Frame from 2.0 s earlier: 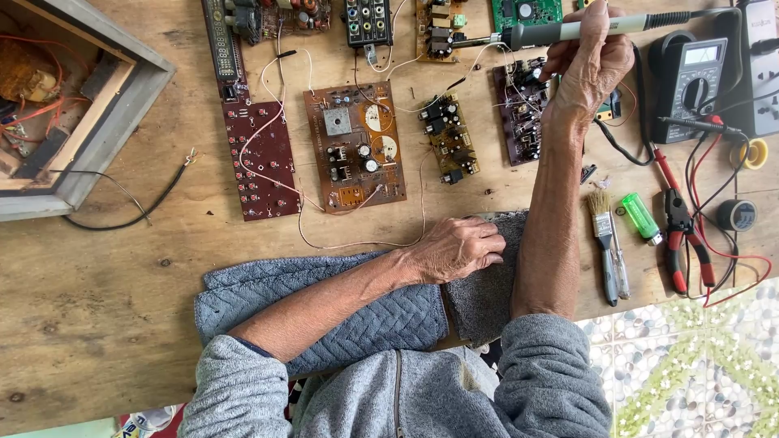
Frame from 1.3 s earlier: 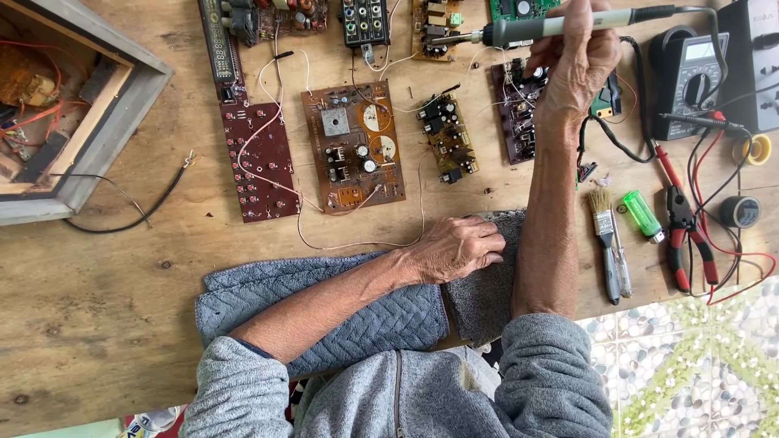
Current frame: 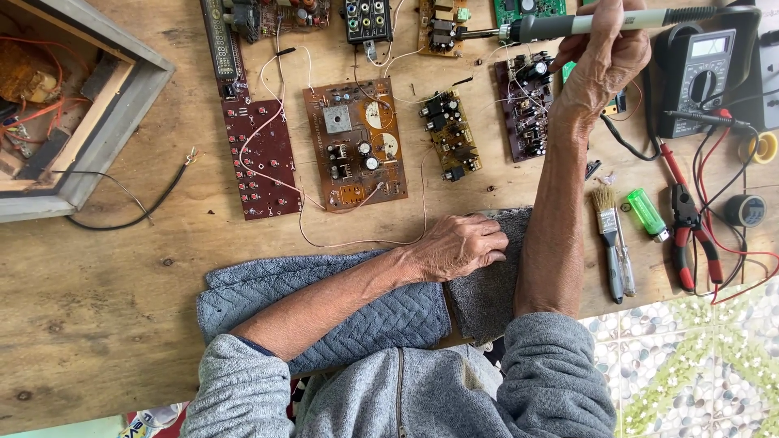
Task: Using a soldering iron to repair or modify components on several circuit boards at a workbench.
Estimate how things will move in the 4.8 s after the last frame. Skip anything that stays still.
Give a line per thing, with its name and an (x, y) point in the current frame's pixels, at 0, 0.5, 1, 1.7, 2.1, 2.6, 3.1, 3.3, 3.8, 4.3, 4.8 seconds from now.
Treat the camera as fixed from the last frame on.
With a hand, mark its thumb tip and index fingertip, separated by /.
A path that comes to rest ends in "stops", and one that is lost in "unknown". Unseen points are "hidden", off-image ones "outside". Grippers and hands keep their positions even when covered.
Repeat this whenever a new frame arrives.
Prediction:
grey and white soldering iron: (582, 24) (576, 26) (563, 28) (570, 27) (587, 21) (560, 14) (569, 15) (578, 10) (586, 10) (612, 13) (614, 13)
right hand: (611, 12)/(582, 25) (606, 14)/(577, 28) (593, 5)/(569, 21) (599, 8)/(575, 21) (621, 7)/(591, 18) (586, 5)/(564, 9) (597, 8)/(572, 12) (606, 6)/(579, 6) (613, 9)/outside (639, 6)/(622, 1) (644, 0)/(620, 4)

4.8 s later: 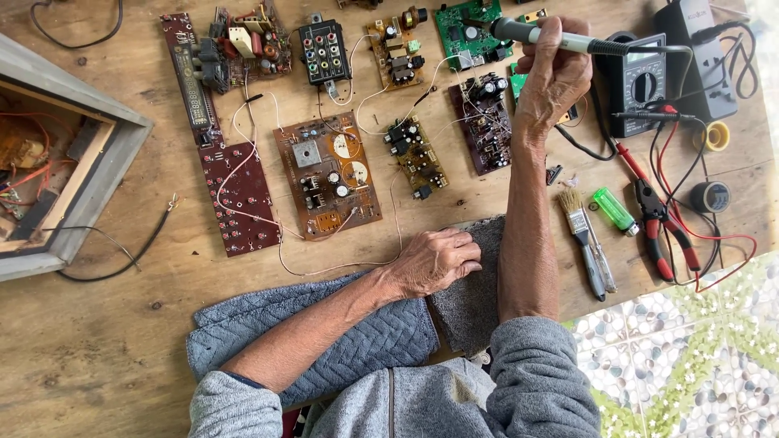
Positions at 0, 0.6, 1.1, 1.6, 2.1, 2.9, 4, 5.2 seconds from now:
grey and white soldering iron: (536, 35) (549, 32) (544, 34) (539, 36) (541, 36) (516, 39) (496, 39) (506, 42)
right hand: (557, 23)/(541, 27) (571, 25)/(555, 29) (567, 26)/(550, 30) (562, 26)/(545, 30) (563, 30)/(553, 25) (538, 26)/(513, 47) (512, 33)/(499, 45) (528, 36)/(515, 41)

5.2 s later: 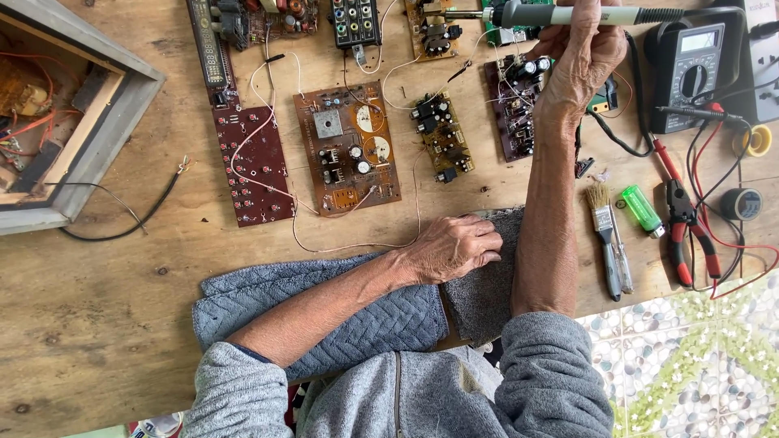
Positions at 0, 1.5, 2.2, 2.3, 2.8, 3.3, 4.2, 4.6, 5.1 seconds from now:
grey and white soldering iron: (561, 16) (569, 18) (570, 20) (572, 20) (588, 22) (602, 21) (607, 19) (633, 15) (621, 15)
right hand: (589, 11)/(570, 16) (594, 17)/outside (598, 10)/(574, 8) (599, 11)/(576, 17) (620, 7)/(594, 15) (636, 4)/(603, 13) (638, 3)/(604, 15) outside/(641, 12) outside/(621, 9)

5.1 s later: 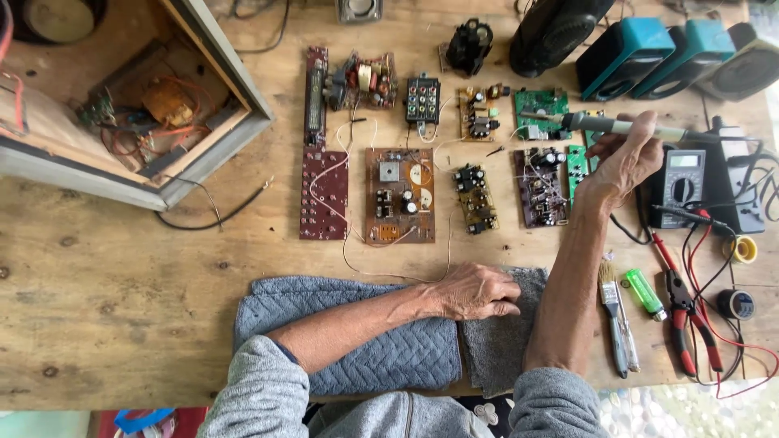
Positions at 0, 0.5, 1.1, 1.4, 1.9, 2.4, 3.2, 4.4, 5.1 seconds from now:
grey and white soldering iron: (622, 127) (621, 116) (598, 144) (591, 152) (587, 156) (604, 161) (611, 134) (604, 141) (598, 138)
left hand: (519, 314)/(497, 303) (518, 313)/(511, 301) (514, 307)/(505, 303) (519, 308)/(505, 303) (521, 306)/(508, 303) (519, 306)/(512, 299) (508, 304)/(514, 290) (508, 300)/(511, 293) (511, 298)/(511, 294)
right hand: (650, 116)/(622, 124) (651, 105)/(613, 113) (621, 140)/(602, 134) (612, 152)/(597, 144) (605, 158)/(594, 149) (623, 164)/(613, 152) (634, 134)/(622, 125) (627, 136)/(609, 133) (619, 133)/(604, 128)

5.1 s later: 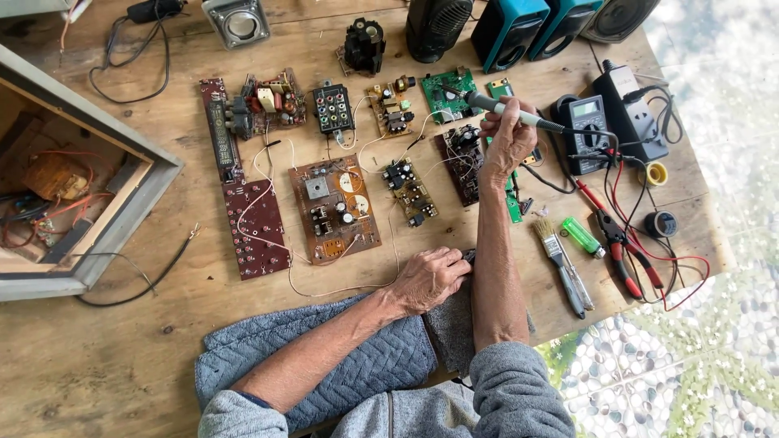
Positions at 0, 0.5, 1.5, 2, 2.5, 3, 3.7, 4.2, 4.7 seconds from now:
right hand: (517, 99)/(503, 97) (516, 100)/(503, 99) (513, 99)/(501, 103) (514, 101)/(503, 106) (510, 100)/(499, 103) (507, 101)/(499, 101) (506, 99)/(495, 101) (498, 100)/(488, 100) (505, 100)/(496, 102)

